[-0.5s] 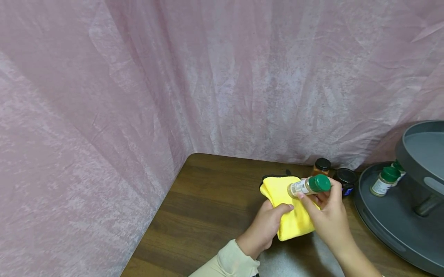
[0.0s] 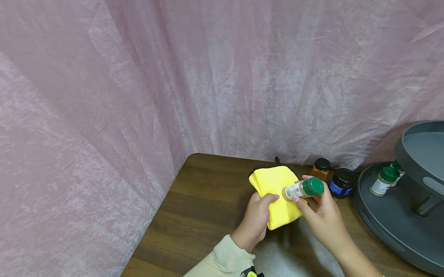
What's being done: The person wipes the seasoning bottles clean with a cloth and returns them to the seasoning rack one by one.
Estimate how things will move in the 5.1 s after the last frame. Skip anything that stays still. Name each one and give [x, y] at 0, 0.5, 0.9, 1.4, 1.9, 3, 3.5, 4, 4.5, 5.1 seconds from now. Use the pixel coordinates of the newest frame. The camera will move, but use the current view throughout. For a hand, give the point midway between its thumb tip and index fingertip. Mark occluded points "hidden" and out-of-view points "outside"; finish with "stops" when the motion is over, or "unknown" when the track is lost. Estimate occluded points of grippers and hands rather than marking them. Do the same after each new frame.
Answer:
yellow cloth with black trim: [276, 192] [287, 202] [285, 202] [277, 196] [285, 201] [282, 197] [282, 196] stops
green-capped seasoning bottle: [303, 189] [312, 185] [306, 187] [305, 188] [310, 186] [307, 187] [325, 177] [348, 171] [364, 171] [377, 175]
left hand: [279, 191] [283, 198] [286, 201] [277, 192] [282, 199] [280, 195] [275, 192] [269, 187] stops
right hand: [296, 186] [305, 183] [298, 186] [298, 186] [303, 184] [302, 183] [320, 177] [344, 170] [360, 169] [377, 175]

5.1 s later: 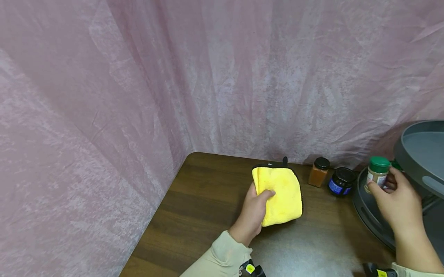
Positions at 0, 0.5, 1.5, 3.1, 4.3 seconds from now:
green-capped seasoning bottle: [376, 174] [376, 186] [379, 194] [374, 183] [374, 183]
right hand: [376, 173] [377, 183] [375, 193] [362, 201] [388, 246]

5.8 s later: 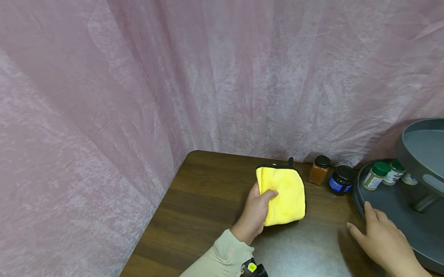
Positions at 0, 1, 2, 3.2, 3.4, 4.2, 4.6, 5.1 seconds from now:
yellow cloth with black trim: [283, 195] [282, 194] [281, 194] [279, 192] [278, 191] [276, 184] [278, 182] [283, 181]
dark jar with blue label: [341, 180] [339, 178] [340, 179] [320, 187] [310, 192] [301, 200] [301, 200] [306, 197]
left hand: [275, 185] [274, 185] [273, 185] [271, 183] [270, 183] [275, 184] [281, 185] [285, 190]
right hand: [354, 214] [340, 173] [341, 174] [318, 175] [308, 180] [290, 186] [288, 186] [292, 183]

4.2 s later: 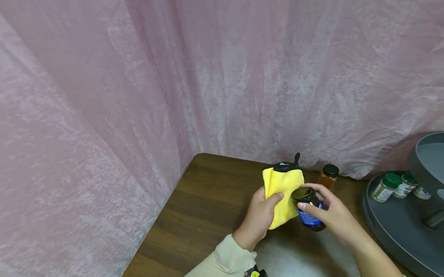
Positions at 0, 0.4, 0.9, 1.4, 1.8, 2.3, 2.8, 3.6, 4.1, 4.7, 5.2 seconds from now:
yellow cloth with black trim: [283, 191] [286, 189] [290, 188] [295, 189] [295, 190] [291, 190] [292, 196] [293, 189] [288, 187] [286, 190] [296, 192]
dark jar with blue label: [309, 208] [309, 208] [314, 205] [313, 204] [306, 209] [304, 208] [316, 200] [303, 209] [298, 212] [307, 200] [308, 205]
left hand: [282, 190] [289, 192] [293, 197] [297, 203] [296, 202] [291, 195] [293, 197] [295, 202] [289, 195] [289, 192] [295, 194]
right hand: [298, 193] [295, 193] [300, 191] [301, 198] [293, 206] [292, 206] [303, 193] [295, 206] [287, 208] [297, 195] [300, 201]

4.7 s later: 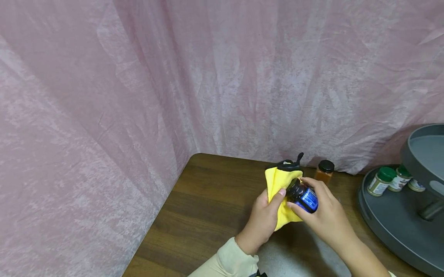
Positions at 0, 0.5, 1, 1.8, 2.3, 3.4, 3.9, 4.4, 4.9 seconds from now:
yellow cloth with black trim: [282, 188] [291, 189] [285, 187] [280, 184] [280, 184] [273, 186] [275, 185] [286, 188] [266, 181]
dark jar with blue label: [302, 196] [304, 201] [298, 204] [300, 206] [305, 197] [302, 192] [302, 192] [308, 187] [289, 194]
left hand: [285, 189] [291, 191] [286, 188] [283, 186] [282, 185] [287, 190] [292, 196] [299, 200] [279, 183]
right hand: [292, 192] [296, 197] [291, 201] [290, 193] [297, 186] [294, 185] [298, 181] [306, 178] [289, 186]

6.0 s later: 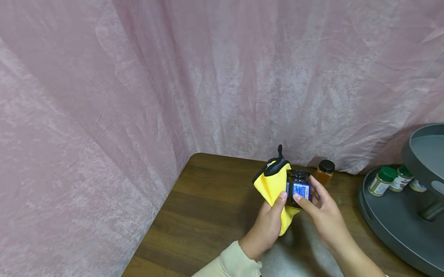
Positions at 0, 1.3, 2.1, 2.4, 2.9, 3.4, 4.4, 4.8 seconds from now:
yellow cloth with black trim: [273, 185] [273, 185] [261, 178] [263, 179] [274, 184] [263, 179] [271, 185] [263, 179]
dark jar with blue label: [298, 189] [300, 184] [284, 191] [285, 191] [298, 183] [285, 192] [295, 186] [285, 192]
left hand: [286, 190] [285, 189] [272, 179] [274, 180] [287, 190] [274, 180] [287, 190] [274, 179]
right hand: [299, 183] [301, 181] [286, 188] [287, 188] [298, 181] [286, 189] [294, 183] [283, 190]

